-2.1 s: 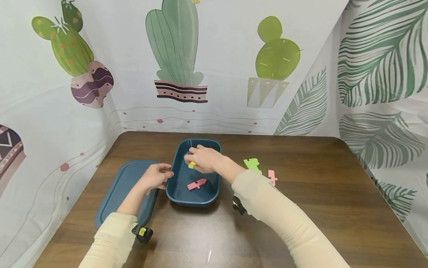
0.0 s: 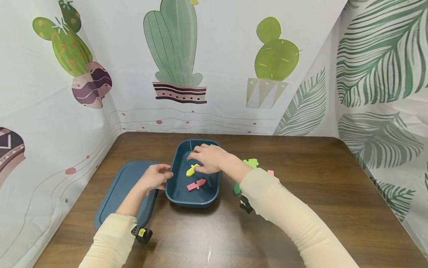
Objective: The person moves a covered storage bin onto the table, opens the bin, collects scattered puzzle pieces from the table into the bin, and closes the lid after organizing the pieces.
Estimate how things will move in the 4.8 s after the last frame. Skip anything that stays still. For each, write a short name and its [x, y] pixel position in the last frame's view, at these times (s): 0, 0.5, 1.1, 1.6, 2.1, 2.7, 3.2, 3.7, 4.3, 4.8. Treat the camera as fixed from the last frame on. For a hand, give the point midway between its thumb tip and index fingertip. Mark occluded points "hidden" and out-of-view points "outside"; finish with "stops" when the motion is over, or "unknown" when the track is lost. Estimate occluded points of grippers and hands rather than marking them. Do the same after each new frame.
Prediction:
right hand: [192, 165] [197, 166] [200, 169] [208, 174] [222, 178] [240, 184] [247, 190] [250, 192] stops

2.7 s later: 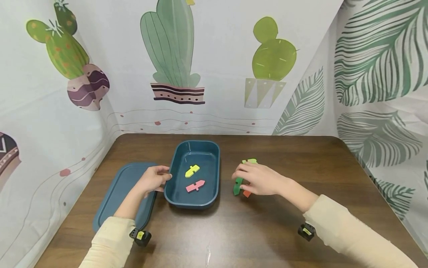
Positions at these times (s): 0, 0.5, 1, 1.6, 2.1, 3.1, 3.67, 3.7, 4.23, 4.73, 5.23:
orange puzzle piece: [247, 194] [247, 194] [249, 191] [248, 191] [247, 191] [246, 190] [246, 187] [246, 187] [244, 184] [243, 179] [240, 174]
right hand: [239, 185] [246, 191] [249, 192] [250, 193] [250, 193] [249, 192] [250, 188] [250, 188] [248, 184] [247, 180] [243, 175]

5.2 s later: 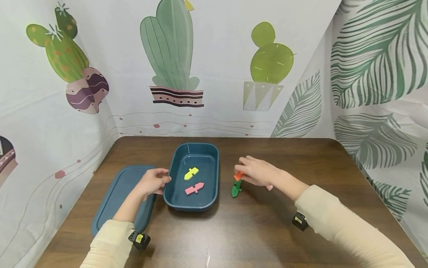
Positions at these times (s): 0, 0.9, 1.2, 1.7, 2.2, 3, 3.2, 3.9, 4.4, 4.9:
orange puzzle piece: [239, 176] [233, 170] [230, 168] [225, 165] [220, 165] [210, 168] [208, 170] [201, 174] [195, 176] [191, 175]
right hand: [242, 177] [236, 171] [233, 170] [229, 167] [223, 166] [213, 170] [211, 171] [204, 176] [197, 178] [193, 177]

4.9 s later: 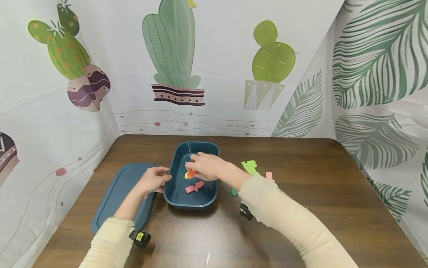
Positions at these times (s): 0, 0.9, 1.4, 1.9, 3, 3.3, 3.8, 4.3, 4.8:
right hand: [194, 176] [193, 175] [191, 174] [191, 174] [212, 168] [219, 170] [228, 179] [233, 188] [234, 192]

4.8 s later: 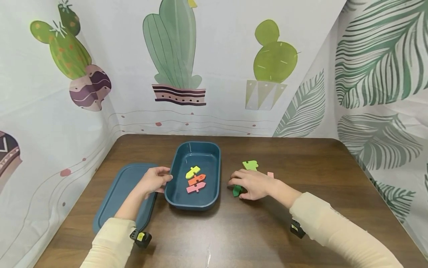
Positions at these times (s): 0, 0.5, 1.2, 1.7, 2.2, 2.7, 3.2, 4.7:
dark green puzzle piece: [237, 190] [237, 189] [236, 189] [236, 189] [238, 188] [238, 182] [238, 177] [227, 166]
right hand: [235, 192] [236, 191] [237, 192] [238, 192] [239, 189] [239, 184] [239, 179] [229, 168]

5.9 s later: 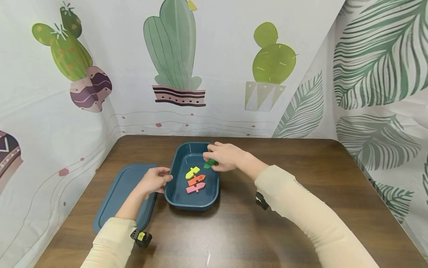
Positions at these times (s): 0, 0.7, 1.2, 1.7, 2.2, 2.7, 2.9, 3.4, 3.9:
dark green puzzle piece: [210, 163] [202, 165] [196, 167] [192, 170] [191, 173] [198, 185] [198, 185] hidden hidden
right hand: [212, 165] [203, 167] [197, 169] [194, 171] [194, 175] [190, 177] [187, 177] [187, 178] [192, 180]

